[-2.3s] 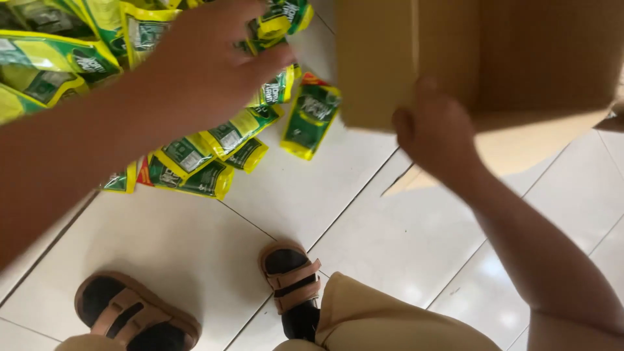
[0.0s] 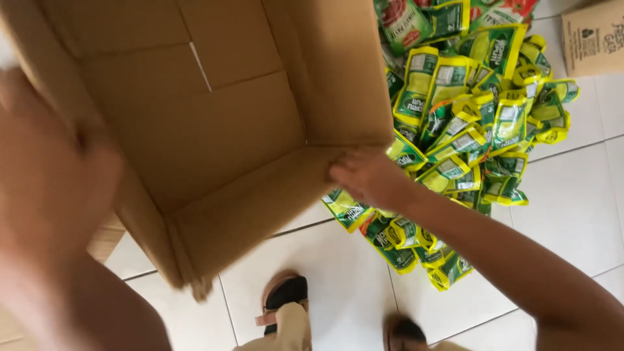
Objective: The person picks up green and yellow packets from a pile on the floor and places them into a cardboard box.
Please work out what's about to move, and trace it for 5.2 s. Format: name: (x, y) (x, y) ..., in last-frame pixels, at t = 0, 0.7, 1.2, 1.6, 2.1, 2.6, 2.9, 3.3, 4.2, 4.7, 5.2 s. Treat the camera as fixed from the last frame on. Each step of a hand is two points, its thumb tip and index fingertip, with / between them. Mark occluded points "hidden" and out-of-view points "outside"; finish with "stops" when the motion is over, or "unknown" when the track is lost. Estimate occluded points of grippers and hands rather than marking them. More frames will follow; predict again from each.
large open plain cardboard box: (210, 107) (239, 140) (239, 134) (235, 146) stops
green and yellow Datu Puti pouch: hidden hidden hidden hidden (403, 206) (468, 203) (483, 176) (446, 191) (178, 33) (166, 10) hidden
left hand: (73, 120)/(20, 97) (129, 169)/(99, 167) (217, 158)/(162, 128) (388, 217)/(386, 200) (395, 196)/(396, 186) (450, 229)/(444, 197) (477, 224)/(485, 156) (443, 173)/(444, 162) (149, 22)/(147, 19) (155, 12)/(151, 13) unknown
right hand: (341, 183)/(341, 176) (337, 260)/(326, 250) (337, 251)/(319, 233) (407, 218)/(400, 209) (407, 216)/(406, 197) (465, 194)/(465, 190) (509, 156)/(497, 148) (493, 171)/(498, 127) (187, 39)/(183, 38) (188, 19)/(179, 14) (382, 108)/(374, 99)

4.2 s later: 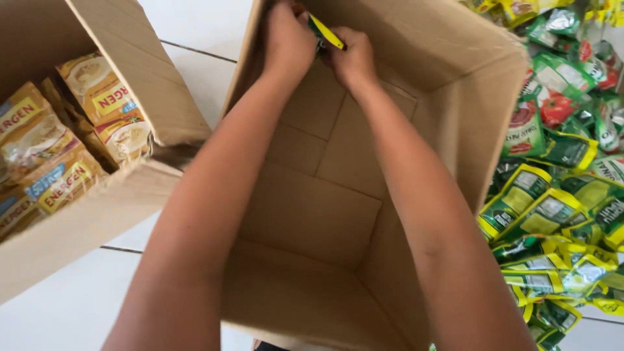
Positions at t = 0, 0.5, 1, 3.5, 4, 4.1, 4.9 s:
green and yellow Datu Puti pouch: (323, 34) (322, 7) hidden hidden hidden hidden hidden
right hand: (327, 43)/(323, 40) (338, 25)/(331, 17) (518, 219)/(511, 204) unknown

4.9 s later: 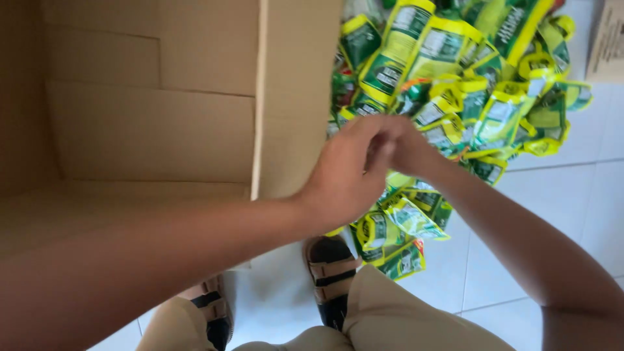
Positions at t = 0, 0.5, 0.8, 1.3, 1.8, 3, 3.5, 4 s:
green and yellow Datu Puti pouch: hidden (345, 195) (365, 205) (401, 219) hidden outside outside outside
left hand: (378, 149)/(382, 132) (340, 208)/(330, 201) (347, 242)/(352, 228) (373, 224)/(398, 209) (245, 66)/(289, 32) outside (114, 13)/(120, 21) (369, 151)/(365, 122)
right hand: (365, 151)/(358, 140) (349, 212)/(337, 190) (361, 208)/(353, 198) (379, 174)/(374, 176) (317, 170)/(296, 133) outside outside (370, 122)/(362, 118)

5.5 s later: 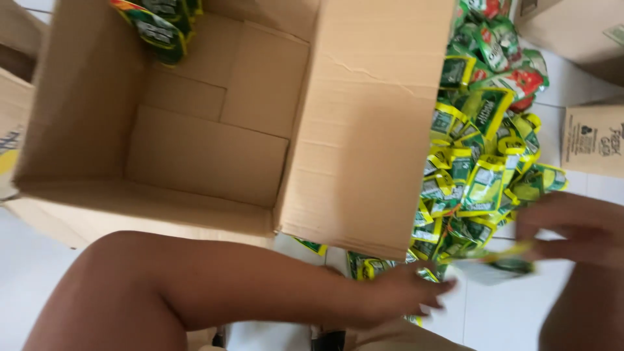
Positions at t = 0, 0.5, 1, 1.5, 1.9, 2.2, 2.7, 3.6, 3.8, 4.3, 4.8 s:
green and yellow Datu Puti pouch: (492, 263) (354, 113) (164, 54) (191, 61) (176, 54) (181, 73) (162, 57) stops
green and yellow Datu Puti pouch: hidden hidden hidden hidden hidden hidden hidden (344, 204) (344, 206) (426, 199) (440, 82)
left hand: (452, 286)/(435, 269) (318, 104)/(325, 89) (154, 46)/(151, 47) (182, 71)/(179, 65) (154, 52)/(170, 65) (158, 71)/(176, 83) (220, 87)/(223, 92) (340, 232)/(326, 219) (342, 231)/(327, 224) (404, 196)/(402, 196) (400, 67)/(389, 84)
right hand: (530, 252)/(515, 231) (426, 117)/(428, 99) (183, 49)/(187, 45) (199, 84)/(198, 68) (186, 77)/(185, 75) (188, 89)/(187, 83) (209, 66)/(208, 53) (356, 213)/(350, 190) (361, 223)/(353, 201) (443, 222)/(413, 207) (409, 161)/(397, 128)

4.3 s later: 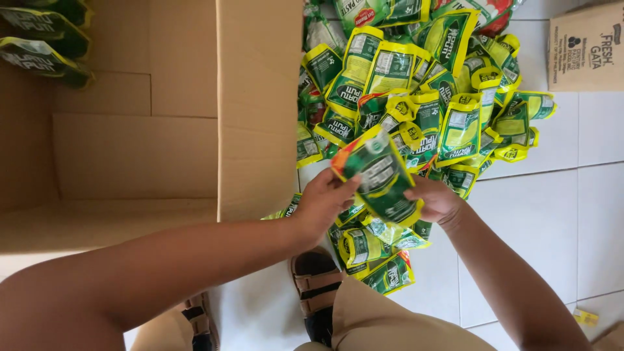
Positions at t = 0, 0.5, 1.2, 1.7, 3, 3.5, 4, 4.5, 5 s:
green and yellow Datu Puti pouch: (378, 177) (316, 56) (54, 80) (69, 94) (44, 94) stops
green and yellow Datu Puti pouch: hidden hidden hidden hidden (342, 199) (343, 216) (336, 180) (46, 81) (35, 130)
left hand: (355, 178)/(355, 176) (248, 50)/(256, 71) (49, 86)/(63, 89) (105, 109)/(98, 104) (341, 223)/(331, 191) (334, 231)/(332, 204) (311, 175)/(314, 164) (66, 105)/(81, 96) (50, 139)/(42, 128)
right hand: (402, 198)/(373, 183) (328, 152)/(312, 111) (90, 117)/(87, 104) (96, 111)/(97, 107) (359, 208)/(342, 189) (358, 218)/(341, 200) (355, 189)/(337, 170) (111, 115)/(92, 79) (74, 146)/(72, 134)

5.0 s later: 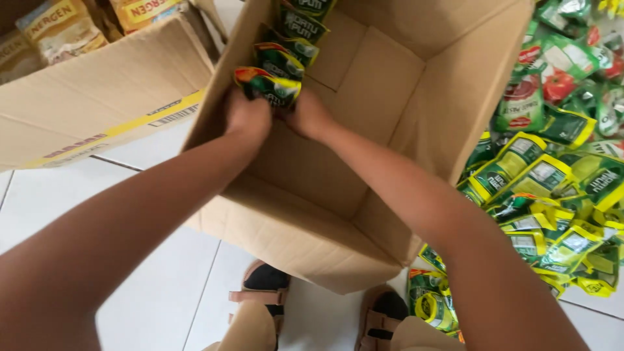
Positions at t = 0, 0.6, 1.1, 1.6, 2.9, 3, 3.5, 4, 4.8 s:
green and yellow Datu Puti pouch: (268, 91) (262, 96) (284, 96) stops
green and yellow Datu Puti pouch: hidden hidden hidden (433, 279) (577, 220) (575, 219) (357, 130) (286, 115) (283, 130)
left hand: (259, 99)/(251, 86) (285, 102)/(286, 102) (509, 216)/(508, 165) (422, 287)/(411, 283) (546, 233)/(550, 193) (556, 225)/(561, 195) (354, 104)/(353, 97) (258, 110)/(253, 112) (263, 126)/(262, 116)
right hand: (274, 114)/(274, 102) (295, 119)/(296, 106) (486, 209)/(476, 187) (433, 317)/(431, 285) (540, 268)/(563, 234) (530, 246)/(546, 212) (356, 137)/(354, 123) (276, 125)/(273, 112) (296, 140)/(295, 123)

